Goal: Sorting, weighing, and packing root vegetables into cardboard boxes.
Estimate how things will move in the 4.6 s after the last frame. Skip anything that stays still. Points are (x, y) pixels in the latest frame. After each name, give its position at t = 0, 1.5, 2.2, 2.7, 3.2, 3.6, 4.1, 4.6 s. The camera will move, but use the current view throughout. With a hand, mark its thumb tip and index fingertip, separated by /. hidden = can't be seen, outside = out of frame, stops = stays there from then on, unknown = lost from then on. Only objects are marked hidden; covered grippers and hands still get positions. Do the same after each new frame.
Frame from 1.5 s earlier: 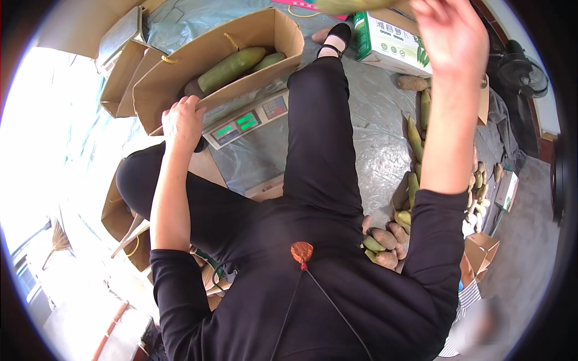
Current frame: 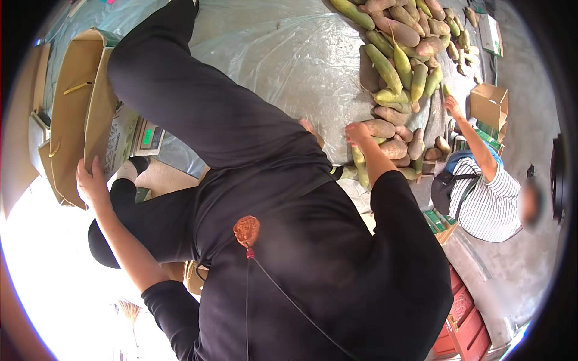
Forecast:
cardboard gift box with yellow handles: (86, 117) (91, 110) (95, 110) (92, 108) (90, 121) (95, 112) (96, 111) (93, 116)
pinkish brown root vegetable: (376, 129) (332, 72) (320, 9) outside (85, 73) (103, 105) stops
right hand: (344, 134)/(342, 132) (320, 74)/(333, 59) (302, 10)/outside outside (52, 93)/(48, 60) outside (310, 94)/(311, 89) (294, 95)/(300, 90)

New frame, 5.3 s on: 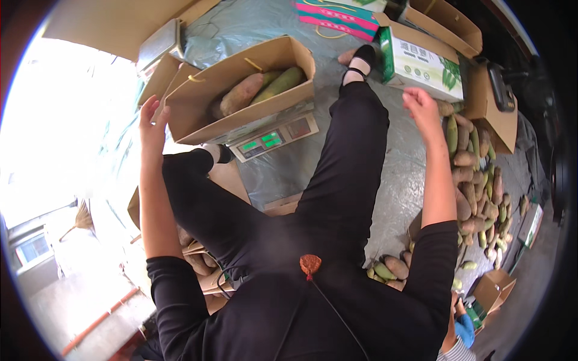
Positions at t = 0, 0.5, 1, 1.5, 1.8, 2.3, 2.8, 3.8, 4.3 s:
cardboard gift box with yellow handles: (239, 92) (241, 93) (218, 100) (178, 112) (184, 97) (152, 138) (153, 165) (149, 148) (149, 148)
left hand: (166, 107)/(155, 97) (188, 119)/(187, 127) (170, 132)/(165, 135) (134, 140)/(135, 143) (132, 121)/(133, 124) (116, 172)/(115, 168) (131, 200)/(129, 204) (188, 114)/(193, 103) (192, 117)/(196, 110)
right hand: (405, 95)/(405, 93) (309, 63)/(329, 69) (279, 51)/(297, 52) (209, 75)/(223, 73) (207, 59)/(221, 60) (161, 108)/(170, 109) (179, 142)/(185, 142) (398, 107)/(398, 109) (425, 129)/(426, 125)

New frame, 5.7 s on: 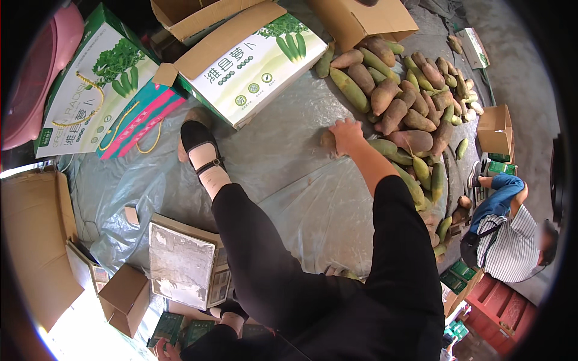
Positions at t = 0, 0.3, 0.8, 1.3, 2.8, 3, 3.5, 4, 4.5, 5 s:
white and green printed cardboard gift box: (248, 65) (248, 65) (248, 65) (248, 65) (247, 63) (248, 65) (276, 76) (300, 89) (321, 100) (247, 71)
thick brown root vegetable: (332, 141) (342, 177) (350, 170) stops
short green radish: (324, 60) (324, 60) (324, 60) (322, 73) (281, 174) (281, 174) hidden hidden hidden hidden
left hand: (167, 342)/(160, 337) (171, 347)/(167, 344) (168, 341)/(165, 339) (167, 341)/(166, 339) (173, 354)/(163, 348) (172, 356)/(161, 350) (169, 358)/(163, 353) (171, 360)/(165, 356) (167, 355)/(159, 349) (170, 359)/(162, 354)
right hand: (342, 147)/(335, 131) (343, 178)/(338, 167) (321, 88)/(321, 69) (332, 105)/(326, 92) (236, 134)/(235, 98) (244, 142)/(244, 104) (279, 173)/(283, 138) (322, 118)/(305, 100) (356, 118)/(348, 115) (316, 157)/(272, 160)

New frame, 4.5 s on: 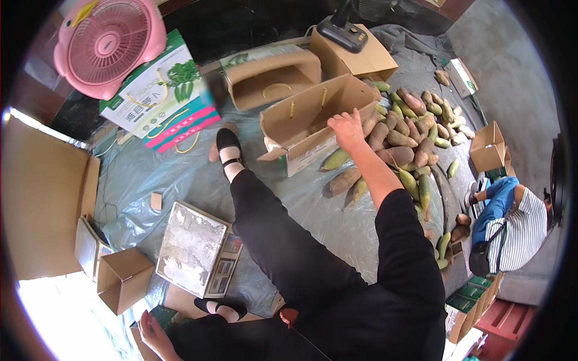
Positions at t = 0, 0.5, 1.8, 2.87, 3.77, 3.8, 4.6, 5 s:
white and green printed cardboard gift box: (318, 122) (269, 82) (174, 258) (174, 257) (175, 270) (175, 271) (173, 264) (172, 269)
short green radish: hidden hidden hidden (286, 184) (172, 254) (174, 256) hidden hidden
left hand: (150, 320)/(144, 312) (152, 324)/(145, 316) (185, 298)/(173, 285) (185, 296)/(183, 295) (189, 301)/(185, 299) (189, 301)/(185, 299) (185, 302)/(178, 299) (180, 304)/(173, 302)
right hand: (339, 128)/(334, 127) (293, 101)/(276, 95) (284, 159)/(282, 150) (284, 202)/(287, 191) (188, 248)/(165, 244) (191, 248)/(170, 246) (302, 158)/(299, 145) (347, 206)/(349, 204)

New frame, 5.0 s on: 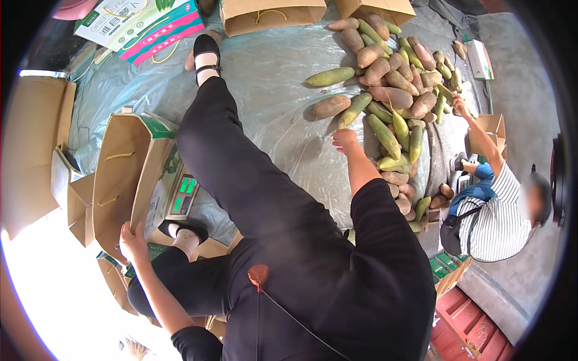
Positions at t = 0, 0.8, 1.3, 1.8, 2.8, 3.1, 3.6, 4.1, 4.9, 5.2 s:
thick brown root vegetable: (331, 106) (333, 109) (282, 67) (107, 160) hidden hidden hidden (151, 151) stops
tapered yellow-green radish: (354, 109) (354, 109) (354, 109) (354, 109) (354, 109) (354, 109) (360, 107) (371, 113) (187, 46) (94, 189)
left hand: (137, 225)/(131, 223) (141, 225)/(138, 226) (144, 222)/(143, 220) (146, 223)/(143, 222) (139, 227)/(135, 225) (136, 230)/(131, 230) (142, 221)/(136, 221) stops
right hand: (332, 135)/(334, 133) (328, 104)/(335, 110) (284, 83)/(294, 57) (134, 148)/(107, 138) (306, 89)/(309, 83) (334, 137)/(336, 137) (337, 121)/(336, 124) (375, 124)/(382, 130) outside/(238, 3) (83, 154)/(100, 158)

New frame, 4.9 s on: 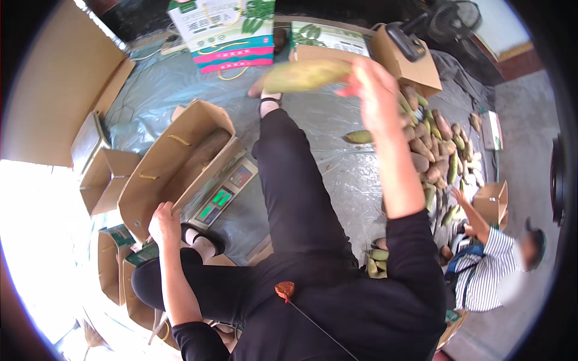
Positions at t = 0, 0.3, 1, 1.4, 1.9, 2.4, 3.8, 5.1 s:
plump green radish: (359, 137) (359, 137) (359, 137) (359, 137) (368, 133) (363, 141) (228, 96) (193, 163)
tapered yellow-green radish: (305, 76) (166, 151) hidden hidden hidden hidden (200, 172) hidden
left hand: (177, 213)/(172, 209) (175, 210)/(170, 206) (171, 212)/(167, 209) (171, 215)/(168, 212) (166, 221)/(163, 216) (162, 223)/(160, 216) (176, 212)/(175, 210) (172, 208)/(167, 204)
right hand: (358, 64)/(345, 61) (165, 117)/(175, 130) (306, 107)/(305, 105) (347, 159)/(353, 152) (350, 139)/(363, 133) (350, 152)/(352, 147) (264, 109)/(244, 76) (401, 208)/(405, 203)

